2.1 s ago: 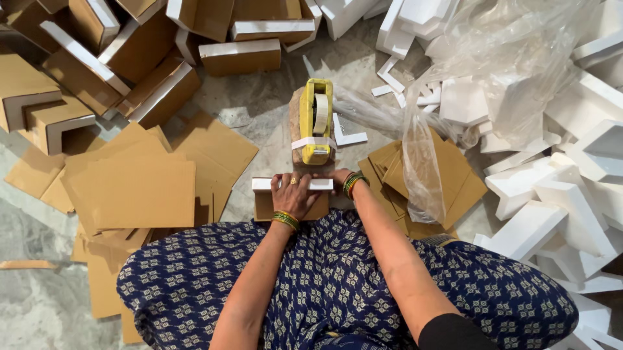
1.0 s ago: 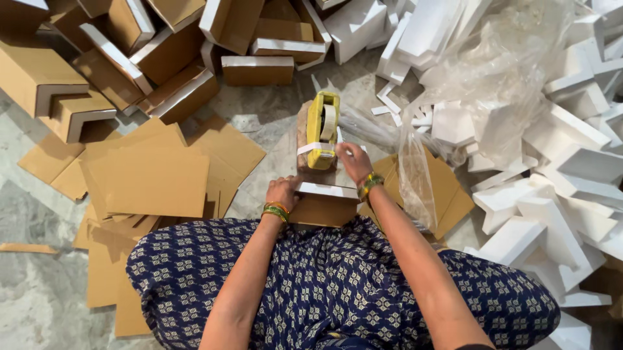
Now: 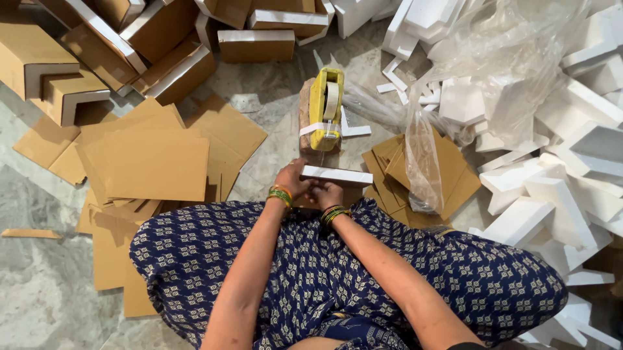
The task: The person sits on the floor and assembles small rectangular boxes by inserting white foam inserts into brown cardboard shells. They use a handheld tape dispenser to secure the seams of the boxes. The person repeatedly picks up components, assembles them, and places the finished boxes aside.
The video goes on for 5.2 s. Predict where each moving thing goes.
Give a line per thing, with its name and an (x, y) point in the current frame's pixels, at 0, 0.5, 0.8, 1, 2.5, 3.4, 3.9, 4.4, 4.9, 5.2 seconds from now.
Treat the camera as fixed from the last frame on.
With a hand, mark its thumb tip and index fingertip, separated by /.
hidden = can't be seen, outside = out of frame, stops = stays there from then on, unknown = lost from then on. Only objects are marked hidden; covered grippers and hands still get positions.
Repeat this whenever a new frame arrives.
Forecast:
cardboard-covered foam corner piece: (334, 187) (332, 192) (331, 193) (335, 195) (321, 173) (298, 181) stops
left hand: (310, 182)/(305, 162) (309, 184)/(308, 167) (310, 184)/(307, 164) (312, 186)/(314, 157) (312, 170)/(316, 144) (309, 180)/(317, 161) (322, 183)/(319, 166) (324, 182)/(319, 163) (324, 183)/(319, 168) (320, 180)/(314, 166)
right hand: (313, 187)/(312, 187) (320, 159)/(325, 157) (316, 163)/(319, 164) (319, 160)/(320, 164) (374, 164)/(343, 158) (330, 193)/(330, 186) (327, 193)/(330, 190) (327, 159)/(328, 159) (325, 170)/(327, 168) (338, 180)/(329, 164)

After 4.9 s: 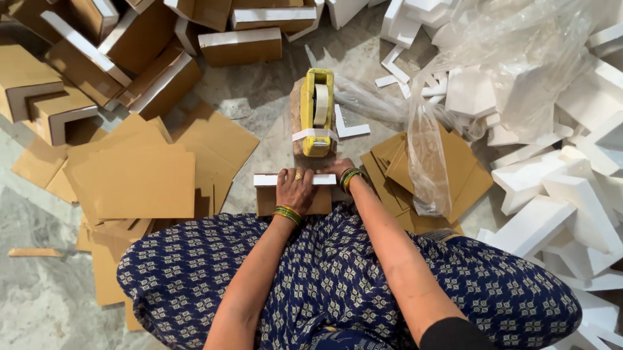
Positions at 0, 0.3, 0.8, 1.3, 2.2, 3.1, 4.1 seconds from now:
cardboard-covered foam corner piece: (294, 192) (289, 190) (317, 187) (323, 193) (332, 187) (331, 196) (342, 203)
left hand: (316, 188)/(310, 173) (312, 184)/(305, 171) (292, 184)/(292, 165) (297, 185)/(300, 171) (302, 183)/(301, 165) (308, 192)/(301, 177) (311, 207)/(326, 195)
right hand: (320, 171)/(322, 168) (332, 182)/(323, 166) (352, 179)/(342, 168) (320, 135)/(321, 133) (310, 197)/(311, 196) (310, 171)/(317, 170) (316, 175)/(319, 178)

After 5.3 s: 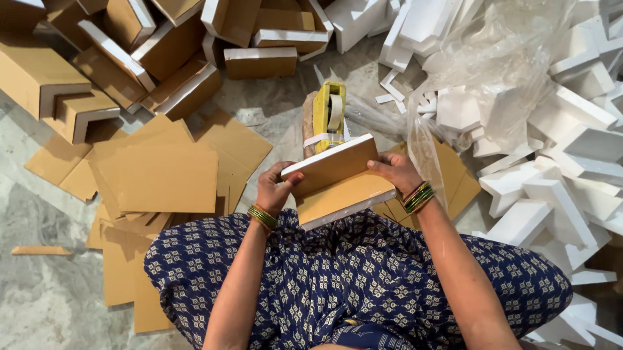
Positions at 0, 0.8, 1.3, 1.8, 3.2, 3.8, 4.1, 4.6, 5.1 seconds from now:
cardboard-covered foam corner piece: (337, 181) (353, 205) hidden hidden hidden hidden hidden hidden hidden
white L-shaped foam insert: (516, 182) (516, 182) (516, 182) (518, 190) (311, 183) (307, 192) (300, 198) (335, 212) (331, 196)
brown cardboard sheet: (428, 173) (428, 173) (428, 173) (428, 173) (411, 160) (416, 116) (383, 131) (364, 145) (340, 145)
left hand: (301, 177)/(296, 167) (309, 195)/(277, 160) (278, 175)/(270, 163) (276, 185)/(272, 176) (289, 187)/(280, 176) (268, 175)/(273, 175) (257, 171)/(262, 166) (300, 198)/(303, 175) (304, 190)/(306, 173)
right hand: (372, 165)/(370, 162) (374, 182)/(375, 176) (404, 55)/(402, 39) (500, 197)/(515, 173) (385, 183)/(396, 167) (475, 125)/(472, 120) (454, 150)/(460, 133) (420, 153)/(429, 133) (361, 197)/(358, 162)

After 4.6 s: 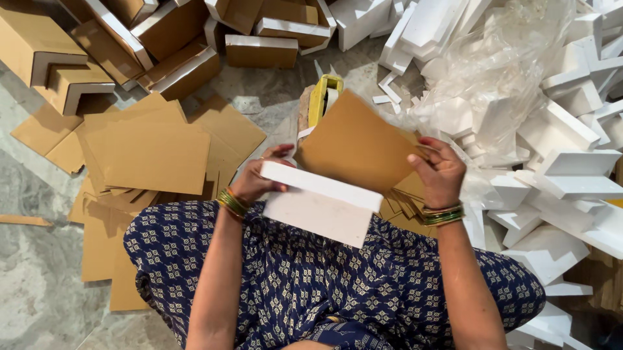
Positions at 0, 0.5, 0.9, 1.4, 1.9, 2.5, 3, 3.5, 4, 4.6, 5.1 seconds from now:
white L-shaped foam insert: (321, 202) (323, 189) (319, 181) (316, 179) (315, 179) (317, 178) (314, 185) (312, 183) (310, 182) (328, 184) (312, 199)
brown cardboard sheet: (358, 144) (334, 141) (314, 122) (310, 128) (312, 132) (315, 131) (312, 158) hidden hidden hidden hidden
creased brown cardboard sheet: (157, 160) (157, 160) (157, 160) (157, 160) (157, 160) (157, 160) (157, 160) (157, 160) (147, 152) (280, 162) (296, 168)
creased brown cardboard sheet: hidden hidden hidden hidden hidden hidden hidden hidden hidden (235, 159) (251, 159)
left hand: (289, 189)/(294, 167) (294, 183)/(298, 166) (281, 166)/(281, 149) (274, 156)/(283, 146) (270, 157)/(282, 148) (278, 189)/(289, 148) (292, 184)/(293, 161) (292, 184)/(279, 168) (186, 163)/(166, 141) (236, 174)/(237, 173) (243, 170)/(247, 172)
right hand: (412, 157)/(422, 138) (350, 195)/(350, 159) (356, 173)/(349, 164) (349, 173)/(337, 170) (349, 171)/(339, 167) (352, 171)/(344, 161) (344, 175)/(345, 150) (329, 179)/(328, 162) (332, 177)/(329, 159) (328, 175)/(338, 156) (327, 162)/(332, 157)

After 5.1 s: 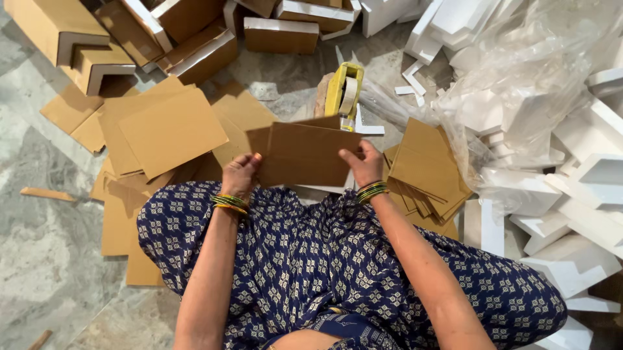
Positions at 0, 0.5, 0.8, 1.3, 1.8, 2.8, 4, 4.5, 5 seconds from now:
white L-shaped foam insert: (326, 188) (327, 176) (328, 170) (329, 161) (321, 164) (318, 167) (311, 159) (308, 161) (310, 166)
brown cardboard sheet: hidden (331, 139) (331, 144) (331, 152) hidden hidden hidden hidden hidden
creased brown cardboard sheet: (310, 156) (327, 170) (326, 166) (329, 176) (319, 179) (320, 186) (313, 176) (310, 181) (310, 185)
creased brown cardboard sheet: (259, 146) (166, 156) stops
left hand: (257, 157)/(261, 158) (294, 173)/(278, 160) (297, 165)/(288, 158) (295, 165)/(296, 145) (292, 166)/(290, 151) (307, 169)/(292, 154) (325, 167)/(326, 149) (324, 170)/(326, 153) (333, 182)/(324, 156)
right hand: (342, 150)/(348, 145) (354, 168)/(356, 163) (349, 178)/(355, 177) (348, 179)/(363, 161) (341, 179)/(348, 161) (338, 180)/(342, 163) (357, 156)/(358, 144) (347, 166)/(349, 161) (332, 187)/(333, 183)

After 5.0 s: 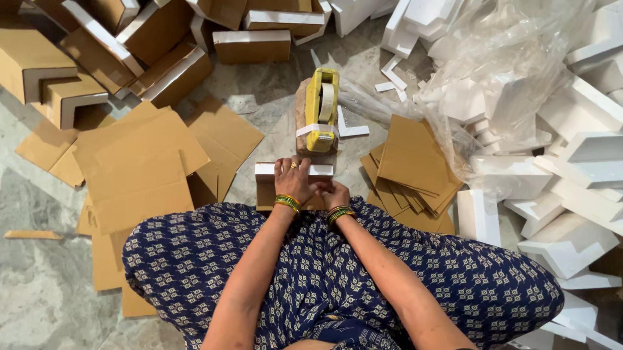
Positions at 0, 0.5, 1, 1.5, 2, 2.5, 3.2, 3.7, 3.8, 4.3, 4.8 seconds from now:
white L-shaped foam insert: (294, 171) (292, 171) (292, 173) (314, 173) (315, 174) (327, 174) (334, 173) (332, 174) (333, 173) (332, 190) (336, 189)
creased brown cardboard sheet: (293, 192) (291, 194) (292, 194) (314, 195) (315, 195) (322, 195) (334, 194) (324, 195) (325, 193) (326, 203) (325, 204)
left hand: (318, 186)/(306, 161) (311, 186)/(304, 162) (315, 183)/(305, 162) (327, 180)/(329, 163) (292, 181)/(293, 162) (301, 181)/(300, 161) (301, 181)/(303, 164) (301, 182)/(298, 169) (301, 183)/(299, 169) (301, 187)/(306, 174) (299, 186)/(308, 176)
right hand: (319, 189)/(320, 185) (322, 159)/(323, 158) (320, 169)/(327, 174) (345, 178)/(341, 168) (323, 178)/(339, 150) (318, 160)/(320, 157) (305, 189)/(306, 187) (313, 155)/(318, 161) (313, 155)/(318, 157) (317, 176)/(319, 171) (316, 170)/(320, 169)

